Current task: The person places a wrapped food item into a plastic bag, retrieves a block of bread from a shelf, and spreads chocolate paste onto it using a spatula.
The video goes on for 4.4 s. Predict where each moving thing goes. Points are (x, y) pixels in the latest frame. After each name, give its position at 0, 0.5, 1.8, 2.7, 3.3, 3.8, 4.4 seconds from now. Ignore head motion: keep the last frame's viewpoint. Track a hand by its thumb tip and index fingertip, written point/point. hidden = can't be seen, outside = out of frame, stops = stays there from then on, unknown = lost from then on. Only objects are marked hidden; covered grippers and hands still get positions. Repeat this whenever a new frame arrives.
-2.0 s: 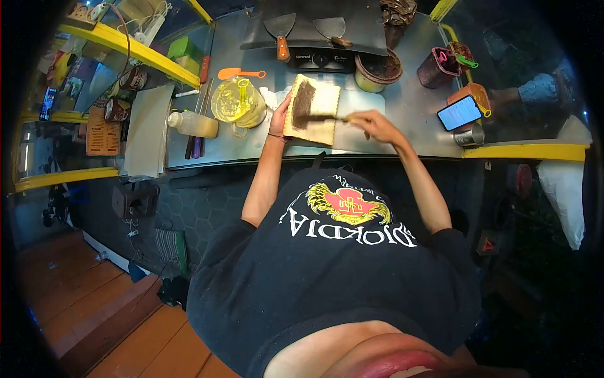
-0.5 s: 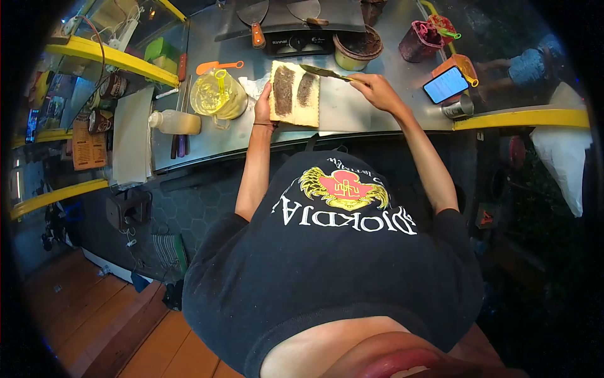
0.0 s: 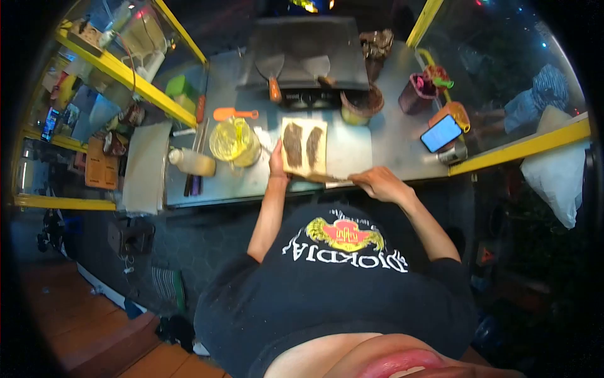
block of bread: (305, 146) (311, 147) (314, 146) (306, 146) (317, 158) (319, 139) (308, 147)
yellow-handled spreading spatula: (330, 179) (387, 107) (375, 106) (380, 96) (366, 103) (387, 116) (312, 146)
left hand: (279, 137)/(293, 130) (294, 134)/(299, 127) (309, 146)/(301, 133) (294, 135)/(296, 126) (345, 114)/(341, 100) (326, 151)/(315, 125) (283, 137)/(298, 133)
right hand: (361, 180)/(352, 176) (400, 113)/(400, 123) (336, 152)/(326, 139) (386, 91)/(392, 93) (374, 101)/(373, 107) (410, 129)/(403, 135) (336, 158)/(331, 152)

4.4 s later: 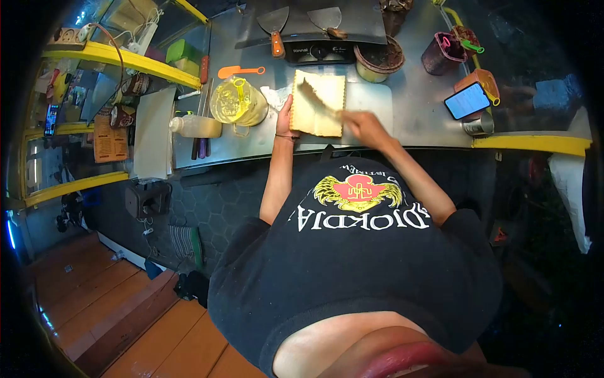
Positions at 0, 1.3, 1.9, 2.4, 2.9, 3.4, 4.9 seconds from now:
yellow-handled spreading spatula: (321, 104) (333, 89) (342, 107) (352, 104) (416, 61) (388, 56) (349, 119)
left hand: (290, 94)/(306, 90) (291, 98)/(303, 90) (293, 95)/(308, 91) (291, 95)/(305, 89) (293, 103)/(303, 96) (311, 96)/(309, 88) (288, 107)/(297, 100)
right hand: (347, 118)/(342, 111) (353, 95)/(347, 94) (368, 115)/(364, 114) (376, 108)/(373, 106) (435, 72)/(437, 80) (394, 50)/(396, 62) (378, 110)/(375, 110)

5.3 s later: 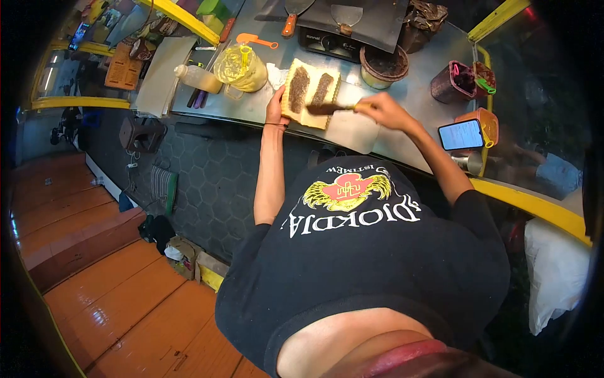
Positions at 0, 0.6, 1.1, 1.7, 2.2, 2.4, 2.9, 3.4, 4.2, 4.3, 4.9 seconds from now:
yellow-handled spreading spatula: (333, 108) (363, 108) (404, 74) stops
round Goldenfil tub lid: hidden hidden hidden hidden hidden hidden hidden (101, 67) (127, 52) stops
left hand: (283, 84)/(293, 80) (283, 76)/(291, 71) (283, 78)/(294, 77) (282, 80)/(294, 79) (300, 84)/(300, 79) (297, 84)/(298, 77) (256, 97)/(267, 95) (141, 84)/(147, 89) (130, 51)/(138, 52) (134, 50)/(139, 55) (131, 51)/(133, 54)
right hand: (360, 108)/(358, 109) (388, 115)/(386, 123) (422, 80)/(414, 91) (317, 117)/(303, 125) (376, 84)/(364, 89) (356, 94)/(351, 97) (350, 95)/(349, 86) (278, 77)/(271, 77) (233, 136)/(230, 137) (238, 145)/(234, 145) (224, 145)/(222, 147)

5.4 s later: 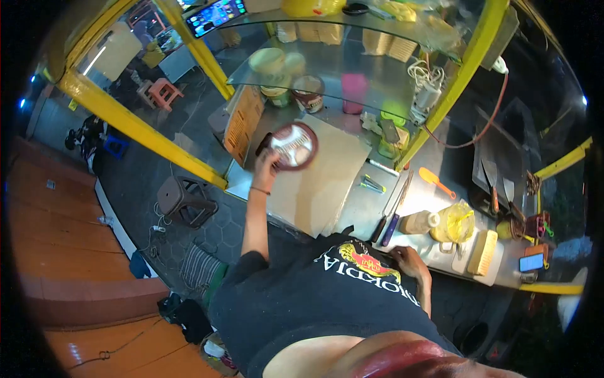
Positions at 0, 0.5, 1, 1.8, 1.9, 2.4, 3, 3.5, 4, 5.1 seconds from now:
brown Goldenfil chocolate tub: (293, 148) (358, 208) (366, 209) (369, 213) (370, 213) (365, 215) stops
round Goldenfil tub lid: (293, 146) (354, 208) (364, 208) (364, 208) (363, 207) (359, 210) (359, 207) (351, 206) (351, 205) (351, 201)
orange plastic basket: (243, 124) (243, 124) (243, 122) (245, 107) (242, 110) (242, 110) (240, 120) stops
stack of white and green tubs: (271, 76) (271, 76) (271, 76) (271, 76) (271, 76) (271, 76) (272, 73) (271, 75) (267, 85) (262, 102)
left hand: (275, 151)/(276, 147) (339, 202)/(337, 201) (237, 151)/(239, 156) (236, 109)/(234, 112) (232, 116)/(229, 119) (253, 113)/(255, 113) (273, 86)/(273, 94) (272, 86)/(275, 93) (261, 97)/(269, 106) (314, 88)/(322, 95)
right hand: (393, 252)/(390, 252) (376, 206)/(379, 198) (383, 209)/(389, 211) (385, 217)/(391, 218) (385, 217)/(391, 218) (382, 216)/(386, 218) (379, 222)/(385, 224) (374, 221)/(380, 222) stops

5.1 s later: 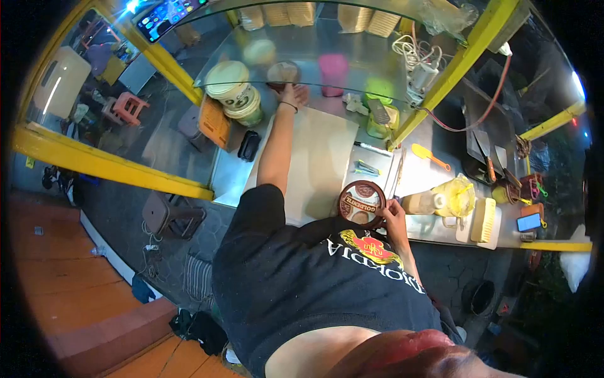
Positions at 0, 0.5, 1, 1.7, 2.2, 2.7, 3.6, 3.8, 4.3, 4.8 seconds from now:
brown Goldenfil chocolate tub: (362, 205) (369, 208) (408, 230) (497, 285) (511, 242) (509, 235) stops
round Goldenfil tub lid: (362, 203) (368, 205) (397, 224) (489, 277) (506, 236) (503, 231) (501, 235) (502, 234) stops
brown tub with white label: (284, 78) (264, 82) stops
left hand: (290, 75)/(300, 81) (276, 74)/(281, 73) (379, 225)/(394, 193) (492, 250)/(489, 244) (492, 230)/(500, 212) (501, 245)/(502, 219) (507, 245)/(504, 226) stops
right hand: (379, 207)/(385, 208) (386, 209)/(391, 212) (427, 232)/(432, 231) (501, 291)/(502, 294) (515, 250)/(514, 250) (519, 228)/(519, 221) (507, 220)/(505, 218) (508, 219)/(505, 218) (512, 218)/(508, 218) (515, 218)/(510, 220)

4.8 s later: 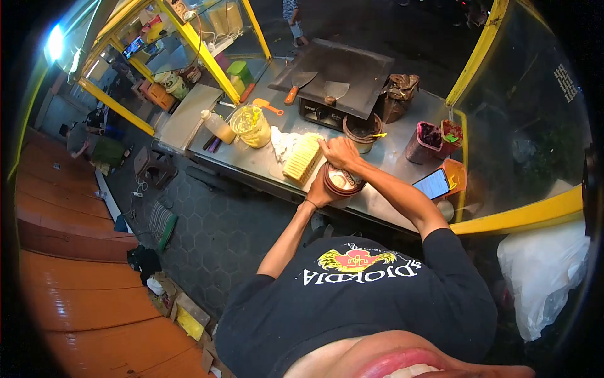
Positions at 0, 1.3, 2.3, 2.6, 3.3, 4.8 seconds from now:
yellow-handled spreading spatula: (377, 136) (377, 136) (376, 130) (360, 156) (348, 179) (354, 169)
brown Goldenfil chocolate tub: (343, 181) (338, 170) (338, 170) (339, 173) (342, 169) (350, 165)
round Goldenfil tub lid: (343, 177) (380, 168) stops
left hand: (349, 191)/(336, 162) (315, 154)/(307, 132) (307, 163)/(313, 151) (325, 191)/(326, 159) (344, 191)/(341, 163) (358, 187)/(345, 161)
right hand: (319, 138)/(333, 150) (389, 157)/(388, 163) (384, 127)/(392, 133) (378, 157)/(384, 163) (360, 183)/(356, 192) (359, 170)/(362, 179)

